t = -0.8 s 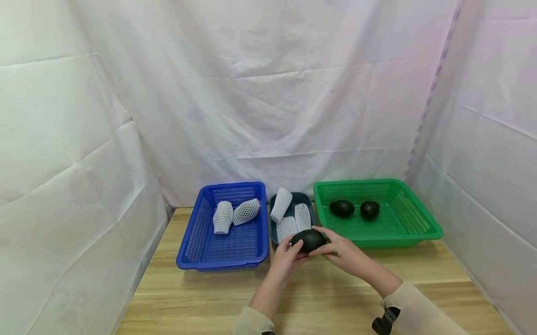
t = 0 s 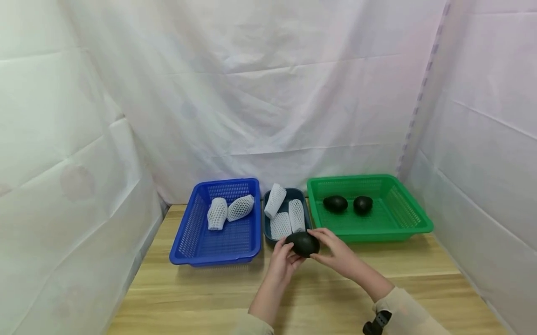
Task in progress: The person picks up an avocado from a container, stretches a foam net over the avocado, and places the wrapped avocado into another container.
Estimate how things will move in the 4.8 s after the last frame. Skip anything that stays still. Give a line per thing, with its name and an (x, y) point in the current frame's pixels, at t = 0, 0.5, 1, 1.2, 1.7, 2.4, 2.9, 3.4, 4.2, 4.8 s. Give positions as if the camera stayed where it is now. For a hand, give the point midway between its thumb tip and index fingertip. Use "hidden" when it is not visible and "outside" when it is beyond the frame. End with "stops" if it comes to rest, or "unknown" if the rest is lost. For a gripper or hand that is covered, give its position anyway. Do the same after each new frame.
dark avocado: (303, 244) (294, 251) (291, 244) (291, 237) (290, 238) (290, 244) (296, 248) (295, 252) (299, 254) (303, 256)
left hand: (289, 241) (284, 246) (282, 239) (281, 233) (280, 234) (280, 240) (282, 248) (281, 256) (284, 257) (288, 258)
right hand: (308, 245) (300, 252) (299, 249) (298, 245) (297, 246) (297, 249) (302, 248) (303, 252) (306, 254) (309, 255)

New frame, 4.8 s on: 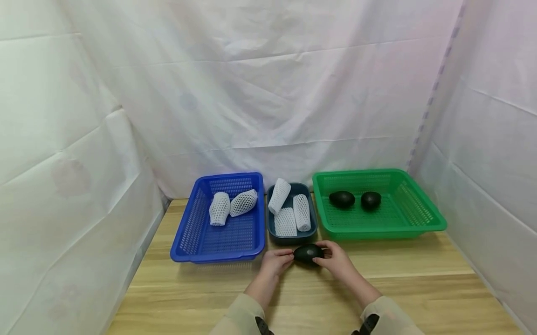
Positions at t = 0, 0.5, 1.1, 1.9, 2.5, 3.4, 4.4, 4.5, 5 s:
white foam net sleeve: (279, 195) (279, 195) (279, 195) (279, 195) (280, 193) (268, 191) (282, 204) (280, 213) (283, 224)
left hand: (293, 257) (290, 255) (297, 247) (293, 224) (290, 215) (285, 209) (274, 205) (270, 206) (260, 217)
right hand: (315, 254) (314, 255) (311, 251) (308, 251) (306, 252) (307, 248) (309, 241) (308, 241) (304, 239)

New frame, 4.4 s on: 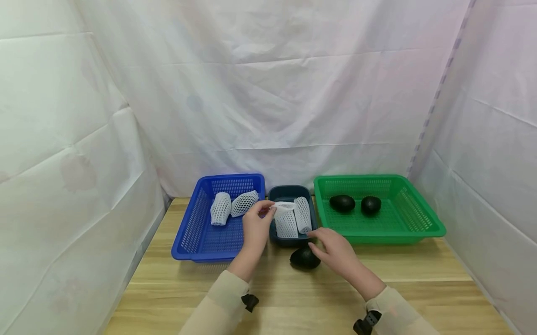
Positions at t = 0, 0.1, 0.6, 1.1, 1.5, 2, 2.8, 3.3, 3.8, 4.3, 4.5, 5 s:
dark avocado: (305, 259) (305, 259) (305, 259) (305, 259) (305, 259) (305, 259) (307, 255) (307, 257) (307, 257) (307, 261) (308, 258) (313, 250)
white foam net sleeve: (284, 206) (281, 214) (284, 225) (289, 232) (286, 237) (285, 247) (276, 249) (272, 252) stops
left hand: (275, 206) (272, 207) (262, 217) (264, 229) (267, 233) (276, 247) (263, 254) (258, 254) stops
right hand: (309, 243) (308, 243) (304, 241) (300, 242) (300, 244) (294, 250) (302, 251) (312, 256) (310, 258) (307, 262) (309, 258) (318, 251)

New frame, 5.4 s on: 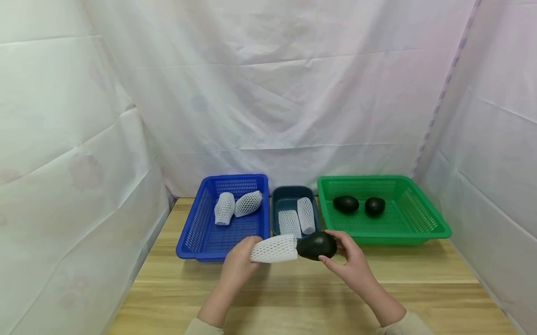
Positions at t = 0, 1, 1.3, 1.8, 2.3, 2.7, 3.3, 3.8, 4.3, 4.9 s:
dark avocado: (317, 246) (304, 246) (301, 247) (298, 244) (295, 245) (294, 246) (291, 247) (292, 246) (297, 248) (304, 236)
white foam net sleeve: (274, 249) (281, 250) (282, 250) (282, 248) (283, 248) (284, 249) (284, 250) (288, 248) (291, 248) (294, 232)
left hand: (263, 252) (278, 251) (285, 251) (286, 249) (290, 245) (291, 247) (293, 247) (296, 247) (298, 247) (276, 232)
right hand: (323, 246) (307, 247) (302, 248) (307, 245) (301, 247) (297, 250) (295, 251) (297, 247) (295, 248) (309, 239)

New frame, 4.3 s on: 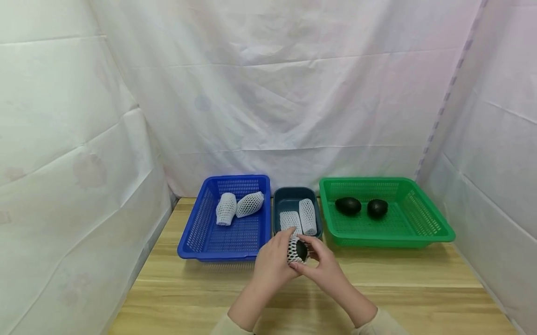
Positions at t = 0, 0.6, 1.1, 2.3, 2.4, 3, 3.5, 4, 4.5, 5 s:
dark avocado: (298, 249) (305, 238) (301, 236) (294, 231) (293, 230) (294, 233) (292, 234) (292, 237) (282, 237) (258, 224)
white foam net sleeve: (292, 249) (294, 234) (292, 229) (293, 225) (292, 224) (294, 228) (291, 229) (290, 230) (281, 230) (257, 219)
left hand: (299, 249) (277, 234) (293, 242) (283, 232) (282, 231) (279, 232) (278, 233) (282, 239) (273, 236) (254, 223)
right hand: (296, 250) (310, 241) (305, 242) (306, 247) (307, 246) (310, 242) (309, 242) (307, 241) (292, 242) (270, 240)

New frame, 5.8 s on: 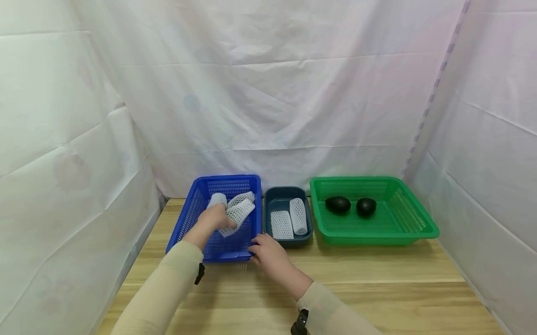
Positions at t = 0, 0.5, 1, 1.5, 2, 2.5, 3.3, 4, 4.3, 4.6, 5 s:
left hand: (230, 219) (230, 223) (231, 228) (231, 229) (230, 220) (235, 211) (279, 218) (326, 242) (335, 244) (335, 239) (337, 237)
right hand: (249, 256) (248, 257) (248, 256) (248, 256) (248, 256) (252, 253) (296, 225) (327, 207) (330, 206) (333, 203) (337, 199)

